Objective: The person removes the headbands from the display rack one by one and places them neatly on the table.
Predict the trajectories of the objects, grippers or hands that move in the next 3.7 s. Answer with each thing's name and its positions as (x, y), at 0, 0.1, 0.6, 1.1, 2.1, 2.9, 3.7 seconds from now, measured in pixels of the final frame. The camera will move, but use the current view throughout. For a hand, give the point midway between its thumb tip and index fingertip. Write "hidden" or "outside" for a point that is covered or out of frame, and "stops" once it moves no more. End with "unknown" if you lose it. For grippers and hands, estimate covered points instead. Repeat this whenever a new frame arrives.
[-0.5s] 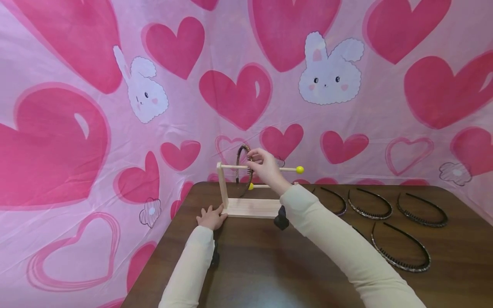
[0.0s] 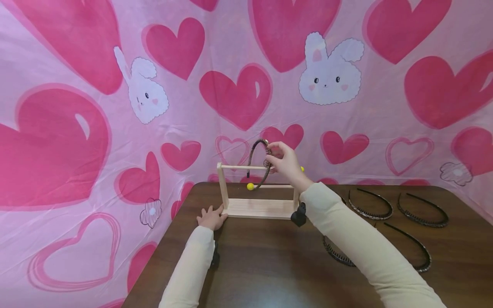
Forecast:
dark toothed headband: (262, 161) (266, 160) (286, 156) (305, 156) (355, 158) (408, 168) (439, 193)
right hand: (266, 152) (271, 150) (296, 144) (317, 146) (369, 151) (424, 162) (453, 191)

